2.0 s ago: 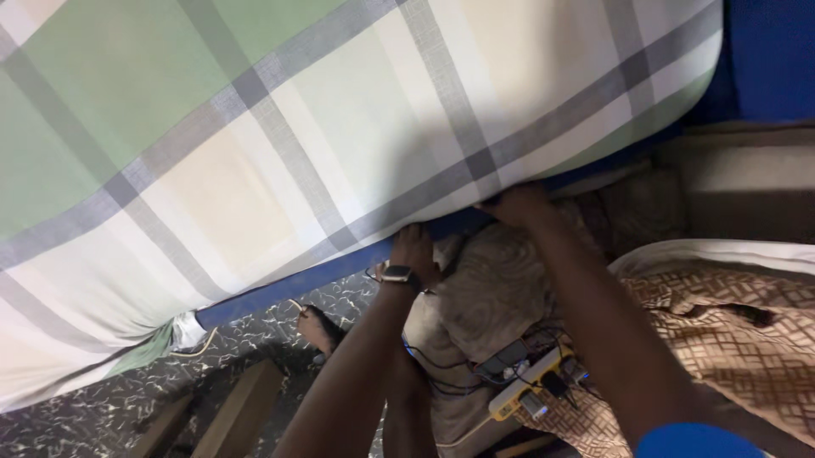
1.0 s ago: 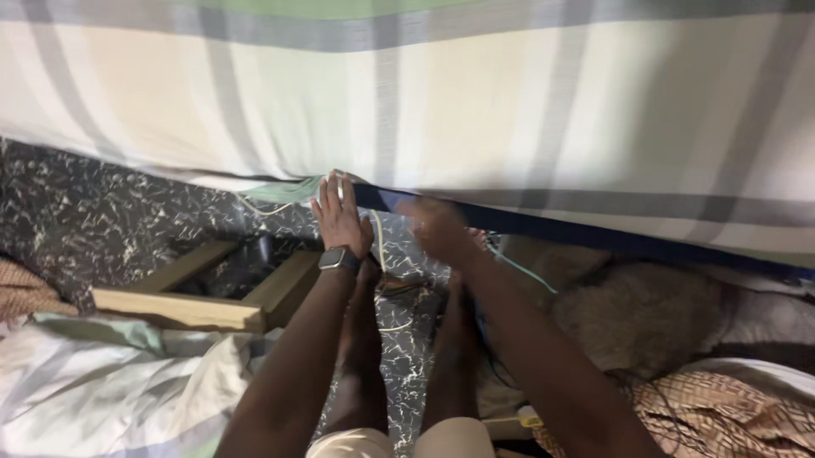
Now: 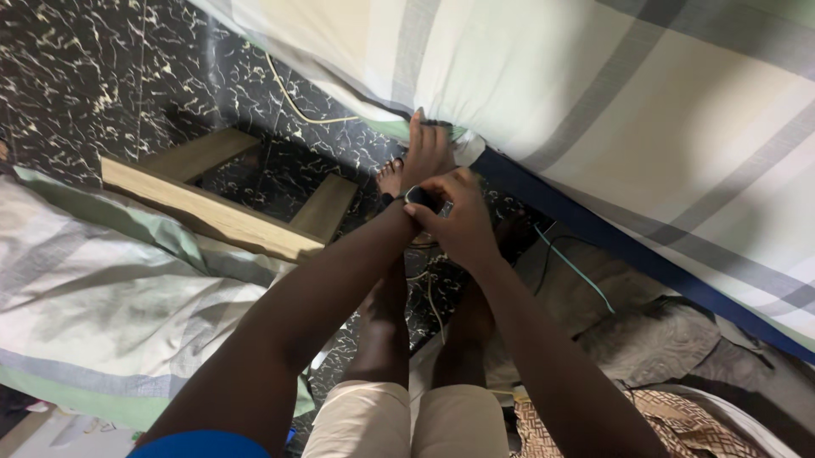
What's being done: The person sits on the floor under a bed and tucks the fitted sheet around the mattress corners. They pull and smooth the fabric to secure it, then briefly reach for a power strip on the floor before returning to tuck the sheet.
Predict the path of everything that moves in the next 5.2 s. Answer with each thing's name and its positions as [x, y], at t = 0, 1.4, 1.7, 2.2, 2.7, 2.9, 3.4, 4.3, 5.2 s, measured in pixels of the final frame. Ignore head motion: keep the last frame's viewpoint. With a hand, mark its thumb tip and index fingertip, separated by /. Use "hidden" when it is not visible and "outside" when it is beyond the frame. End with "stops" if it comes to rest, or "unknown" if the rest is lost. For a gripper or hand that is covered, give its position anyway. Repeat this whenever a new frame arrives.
green and cream plaid fitted sheet: [548, 102] [550, 81] [546, 76] [537, 71] [535, 61] [526, 73] [526, 59] [509, 62] [532, 47]
left hand: [453, 149]/[438, 137] [443, 144]/[451, 118] [441, 143]/[449, 117] [448, 157]/[459, 123] [435, 150]/[464, 129] [437, 151]/[461, 129] [430, 159]/[456, 123] [433, 138]/[456, 115] [433, 123]/[453, 111]
right hand: [410, 210]/[423, 188] [483, 177]/[488, 137] [489, 176]/[487, 140] [491, 172]/[480, 134] [490, 178]/[478, 137] [486, 178]/[477, 133] [483, 179]/[476, 139] [487, 161]/[466, 124] [501, 169]/[482, 123]

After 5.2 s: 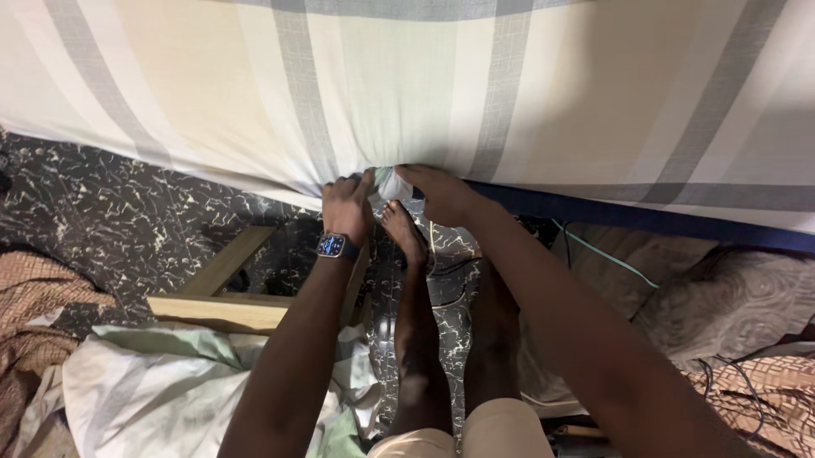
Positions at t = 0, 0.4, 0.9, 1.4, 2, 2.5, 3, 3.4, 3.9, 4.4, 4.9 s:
left hand: [359, 182]/[373, 166] [367, 193]/[374, 164] [349, 196]/[371, 165] [358, 181]/[364, 169] [357, 183]/[371, 169] [351, 191]/[366, 163] [347, 194]/[360, 162] [344, 194]/[361, 164] [346, 186]/[359, 170] [345, 198]/[357, 169] [326, 204]/[347, 177]
right hand: [434, 199]/[400, 167] [401, 199]/[392, 162] [429, 204]/[399, 176] [442, 196]/[403, 174] [437, 193]/[401, 163] [427, 205]/[396, 177] [404, 195]/[381, 164] [415, 199]/[387, 176] [413, 198]/[378, 177] [405, 195]/[380, 169] [403, 218]/[386, 186]

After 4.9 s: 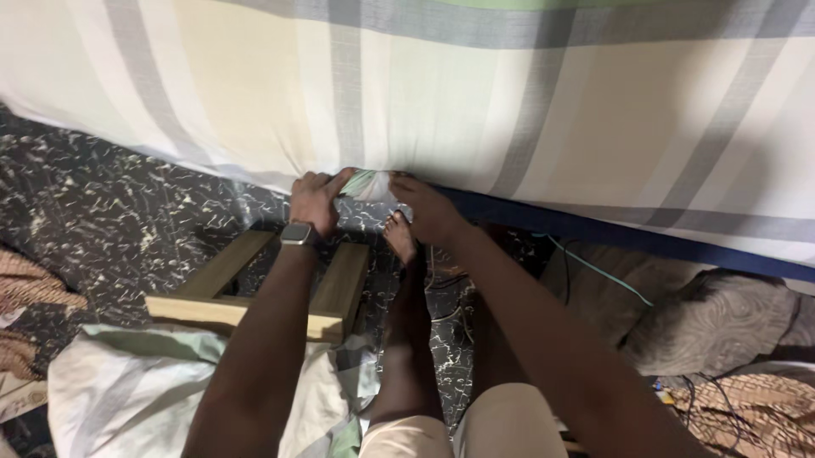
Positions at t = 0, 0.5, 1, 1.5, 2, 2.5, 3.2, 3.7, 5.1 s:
green and cream plaid fitted sheet: [439, 95] [442, 97] [445, 97] [439, 104] [426, 107] [432, 104] [430, 101] [434, 102] [438, 107]
left hand: [326, 199]/[350, 172] [347, 191]/[359, 179] [348, 184]/[360, 171] [342, 179]/[357, 161] [343, 183]/[355, 164] [337, 184]/[356, 163] [352, 186]/[355, 163] [360, 184]/[357, 158] [354, 179]/[357, 160]
right hand: [406, 218]/[391, 184] [433, 200]/[396, 170] [411, 210]/[387, 174] [424, 203]/[387, 175] [401, 195]/[377, 160] [410, 214]/[386, 182] [395, 196]/[373, 164] [405, 210]/[384, 174] [431, 210]/[416, 176]

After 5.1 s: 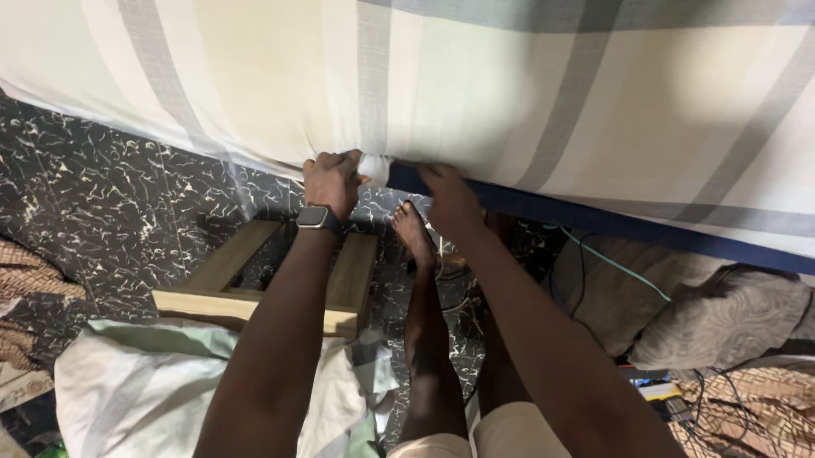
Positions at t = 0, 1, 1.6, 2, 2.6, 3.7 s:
green and cream plaid fitted sheet: [446, 89] [449, 73] [452, 60] [500, 47] outside outside
left hand: [361, 167]/[363, 148] [353, 179]/[352, 149] [433, 181]/[444, 152] [447, 166]/[452, 145] [559, 91]/[551, 19] outside
right hand: [440, 198]/[424, 163] [464, 192]/[454, 163] [464, 171]/[458, 154] [516, 185]/[516, 153] [679, 40]/outside outside

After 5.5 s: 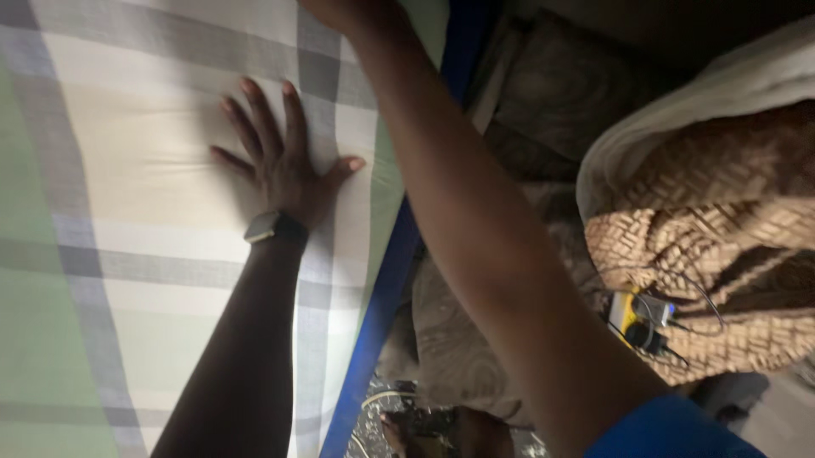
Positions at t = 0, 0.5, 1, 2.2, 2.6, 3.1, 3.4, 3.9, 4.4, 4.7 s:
green and cream plaid fitted sheet: [191, 229] outside stops
black power adapter with cable: hidden hidden hidden [449, 403] [449, 403] [449, 403] [449, 403] [449, 403] [458, 382] [464, 370]
right hand: [332, 17]/outside [399, 374]/[391, 364] [394, 384]/[396, 370] [404, 411]/[403, 396] [461, 414]/[469, 408] [421, 378]/[423, 360] [435, 373]/[445, 354] [378, 445]/[381, 428] [403, 371]/[401, 348] [499, 403]/[498, 401]

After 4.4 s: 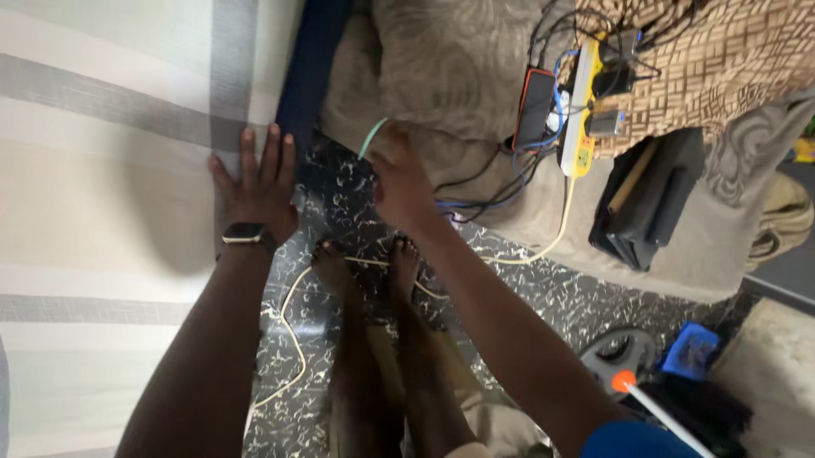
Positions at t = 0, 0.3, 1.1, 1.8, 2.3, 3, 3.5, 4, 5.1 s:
black power adapter with cable: [443, 230] [447, 215] [492, 245] [515, 216] [493, 190] [414, 344] [452, 369] [457, 399] [415, 281]
blue cable: [497, 200] [497, 200] [497, 200] [497, 200] [497, 200] [497, 200] [497, 200] [404, 215] [435, 196]
left hand: [290, 200]/[286, 136] [290, 204]/[284, 136] [495, 275]/[482, 239] [520, 197]/[527, 197] [528, 216]/[522, 212] [350, 367]/[366, 364] [434, 395]/[429, 382] [451, 452]/[457, 439] [445, 363]/[445, 377]
right hand: [380, 181]/[372, 150] [495, 201]/[493, 200] [556, 203]/[543, 200] [560, 211]/[549, 209] [534, 249]/[527, 244] [428, 301]/[418, 296] outside/[469, 456] [365, 281]/[363, 265] [496, 297]/[481, 265]

